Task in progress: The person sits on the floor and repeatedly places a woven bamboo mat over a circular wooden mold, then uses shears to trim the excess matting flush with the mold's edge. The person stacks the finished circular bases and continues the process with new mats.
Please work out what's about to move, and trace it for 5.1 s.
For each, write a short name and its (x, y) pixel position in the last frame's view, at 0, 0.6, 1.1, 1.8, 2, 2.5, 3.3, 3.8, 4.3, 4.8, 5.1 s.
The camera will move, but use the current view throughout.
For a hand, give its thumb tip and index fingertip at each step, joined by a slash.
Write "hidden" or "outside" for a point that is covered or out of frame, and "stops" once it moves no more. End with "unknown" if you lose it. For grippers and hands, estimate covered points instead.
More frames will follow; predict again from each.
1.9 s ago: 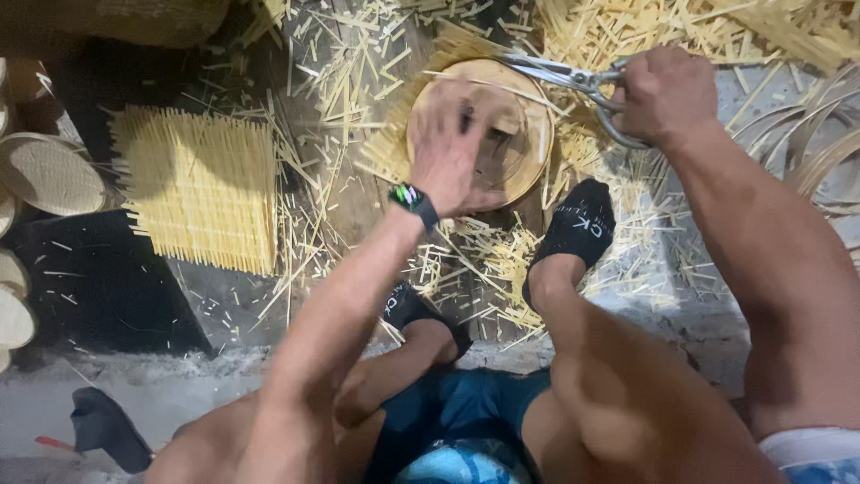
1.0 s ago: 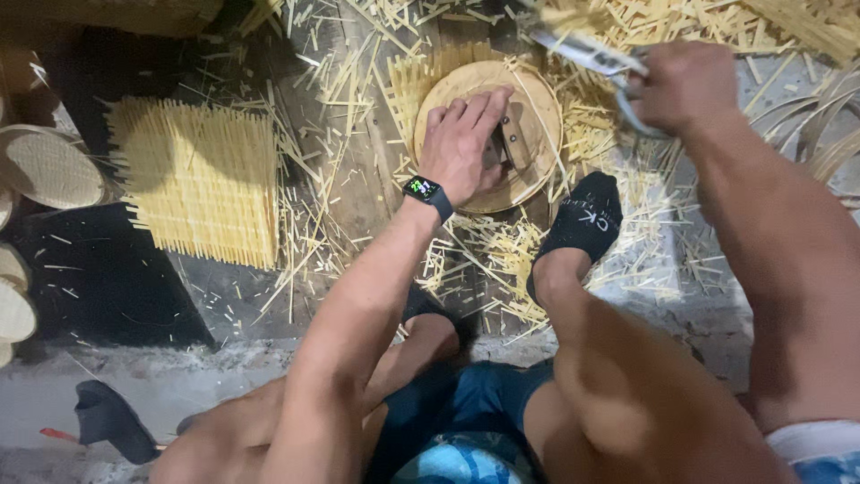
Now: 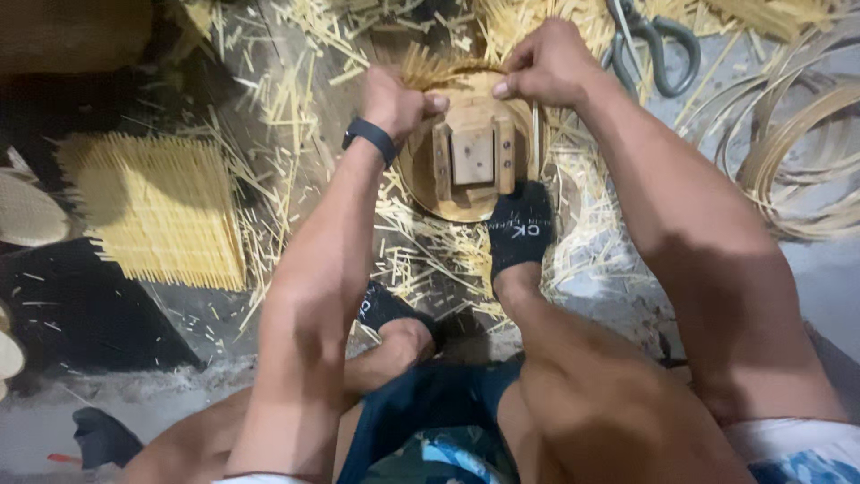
large metal shears: (640, 30) (628, 33) (568, 102) (535, 68) (511, 63) (530, 75) (646, 23) (650, 31) stops
round wooden mold with handle: (472, 148) (473, 140) (426, 125) (434, 129) (439, 130) (436, 143) (440, 147) (452, 159) (447, 157) (446, 153) (445, 133)
round woven bamboo tray: (450, 71) (437, 66) (403, 42) (415, 47) (422, 52) (419, 70) (429, 75) (457, 88) (445, 84) (436, 78) (435, 57)
left hand: (444, 101)/(428, 85) (517, 159)/(411, 104) (465, 138)/(371, 76) (470, 160)/(403, 79) (468, 169)/(415, 77) (460, 193)/(454, 97) (471, 162)/(423, 96) (439, 77)/(427, 73) (406, 74)/(397, 74) (383, 141)/(373, 136) (428, 194)/(435, 188)
right hand: (490, 94)/(501, 72) (607, 93)/(663, 43) (556, 121)/(595, 105) (564, 76)/(586, 64) (550, 73)/(586, 48) (547, 79)/(577, 53) (606, 42)/(682, 6) (493, 120)/(505, 115) (498, 124)/(510, 123) (508, 148)/(512, 147) (504, 162)/(505, 174)

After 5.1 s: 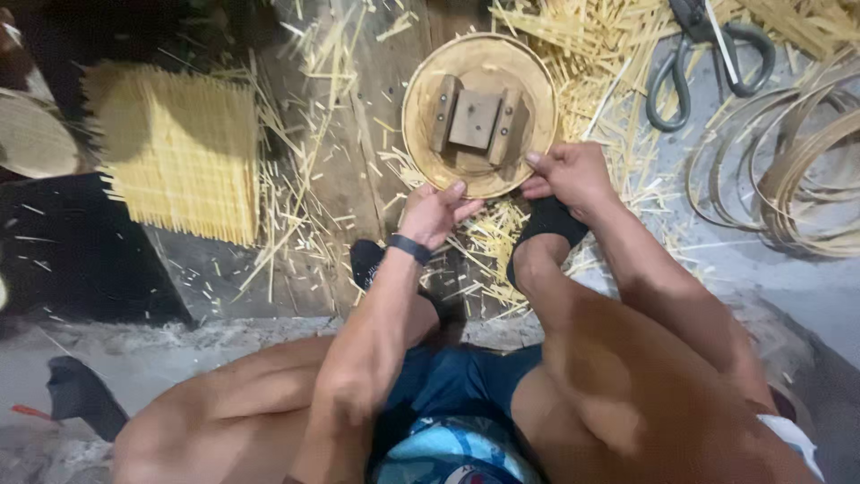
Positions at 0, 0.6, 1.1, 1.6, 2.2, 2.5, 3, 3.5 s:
large metal shears: (701, 32) (701, 32) (701, 32) (701, 32) (701, 32) (701, 32) (699, 31) (680, 87)
round wooden mold with handle: (478, 117) (478, 105) (492, 94) (669, 52) (682, 55) outside (818, 1) (818, 1)
round woven bamboo tray: (480, 40) (445, 43) (459, 34) (430, 108) (413, 103) (432, 91) (463, 127) (470, 135)
left hand: (454, 176)/(459, 172) (423, 142)/(414, 92) (425, 99)/(438, 84) (350, 50)/(355, 92) (474, 157)/(473, 119) (471, 185)/(477, 144) (496, 220)/(500, 176) (512, 221)/(513, 191)
right hand: (533, 152)/(532, 165) (487, 184)/(553, 50) (481, 141)/(540, 56) (638, 70)/(717, 19) (658, 69)/(763, 11) (721, 26)/outside (664, 97)/(743, 50) (654, 159)/(693, 127)

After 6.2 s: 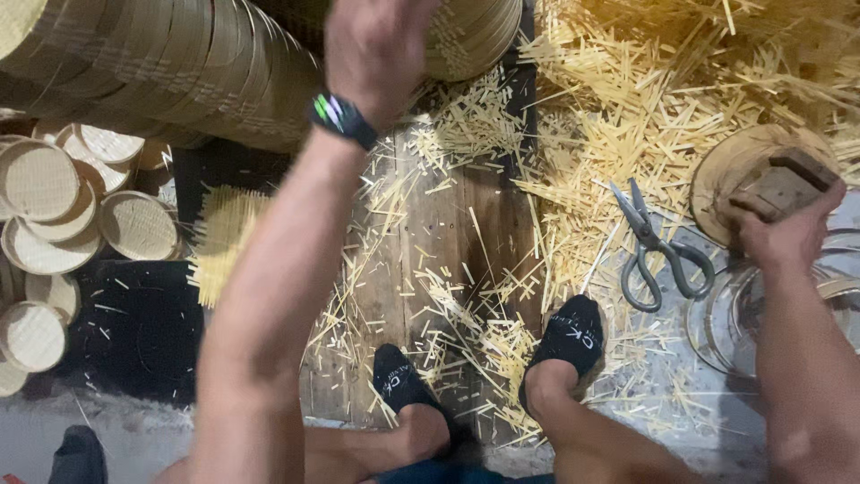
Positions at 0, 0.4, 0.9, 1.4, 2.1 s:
round wooden mold with handle: (763, 186) (762, 186) (506, 248) (497, 229) (497, 229)
right hand: (735, 210)/(851, 175) (733, 202)/(815, 158) (573, 261)/(561, 246) (564, 275)/(555, 277) (565, 269)/(559, 272)

